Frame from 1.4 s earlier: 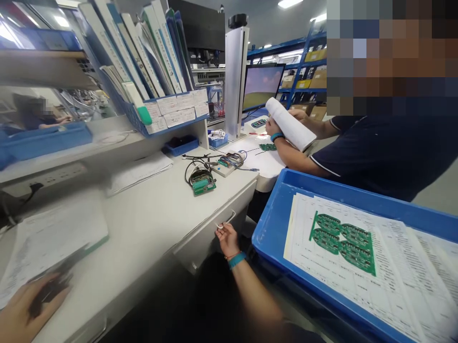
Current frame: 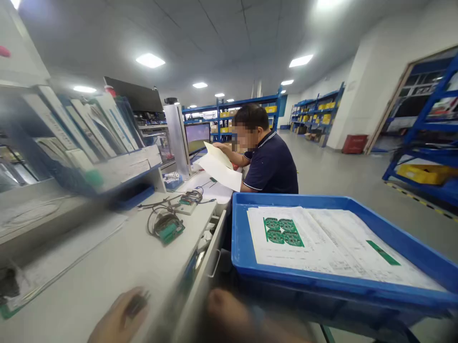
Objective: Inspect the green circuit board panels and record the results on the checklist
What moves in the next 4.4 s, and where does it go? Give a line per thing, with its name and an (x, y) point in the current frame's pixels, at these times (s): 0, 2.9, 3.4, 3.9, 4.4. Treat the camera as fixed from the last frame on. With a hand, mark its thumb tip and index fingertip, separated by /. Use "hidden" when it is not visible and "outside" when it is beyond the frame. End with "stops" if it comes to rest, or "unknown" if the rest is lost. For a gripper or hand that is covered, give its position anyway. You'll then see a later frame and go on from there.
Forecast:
checklist sheets with green circuit board panel: hidden (294, 233) (307, 232) (305, 230) (305, 227)
small flat black object: (136, 305) hidden hidden (124, 305) (124, 305)
right hand: (207, 306)/(212, 306) (287, 226)/(290, 224) (303, 220)/(307, 219) (304, 225)/(309, 225) (306, 219)/(310, 220)

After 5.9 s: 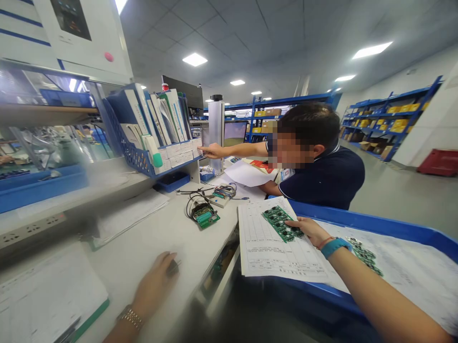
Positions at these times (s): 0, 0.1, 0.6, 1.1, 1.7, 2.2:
checklist sheets with green circuit board panel: (276, 238) (274, 240) (274, 239) (273, 239) (292, 206) (255, 172)
right hand: (283, 224)/(285, 223) (282, 224)/(284, 223) (282, 224)/(282, 223) (283, 223)/(282, 221) (302, 194)/(302, 190) (261, 157)/(262, 154)

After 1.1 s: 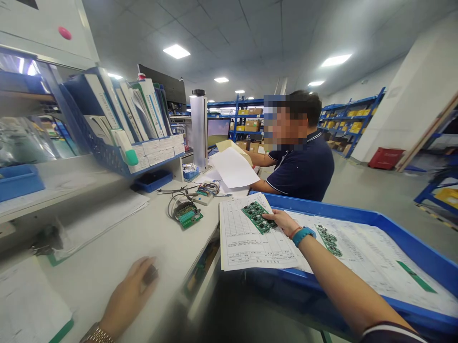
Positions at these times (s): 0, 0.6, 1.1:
checklist sheets with green circuit board panel: (253, 232) (269, 200) (236, 169)
right hand: (261, 216)/(261, 214) (278, 188)/(278, 184) (241, 153)/(242, 151)

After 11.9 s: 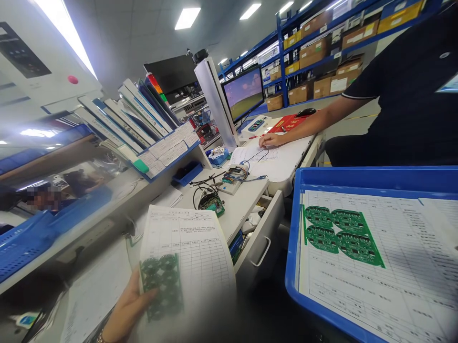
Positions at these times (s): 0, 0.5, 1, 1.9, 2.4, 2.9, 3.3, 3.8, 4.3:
checklist sheets with green circuit board panel: (185, 274) (185, 285) (180, 293) (170, 295) (192, 256) (203, 244) (208, 227) (221, 178) (248, 153)
left hand: (155, 281)/(149, 254) (158, 282)/(158, 256) (149, 296)/(146, 265) (143, 301)/(141, 268) unknown

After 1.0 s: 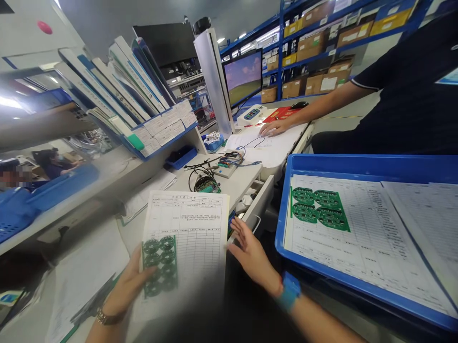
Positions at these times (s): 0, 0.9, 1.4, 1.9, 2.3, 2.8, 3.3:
checklist sheets with green circuit board panel: (182, 259) (175, 258) (196, 225) (211, 211) (210, 202) (222, 157) (249, 136)
right hand: (230, 244)/(232, 220) (222, 229)/(220, 233) (225, 253)/(224, 247) (275, 224)/(245, 216) (222, 226)/(225, 216) (226, 174)/(230, 171) (252, 146)/(253, 147)

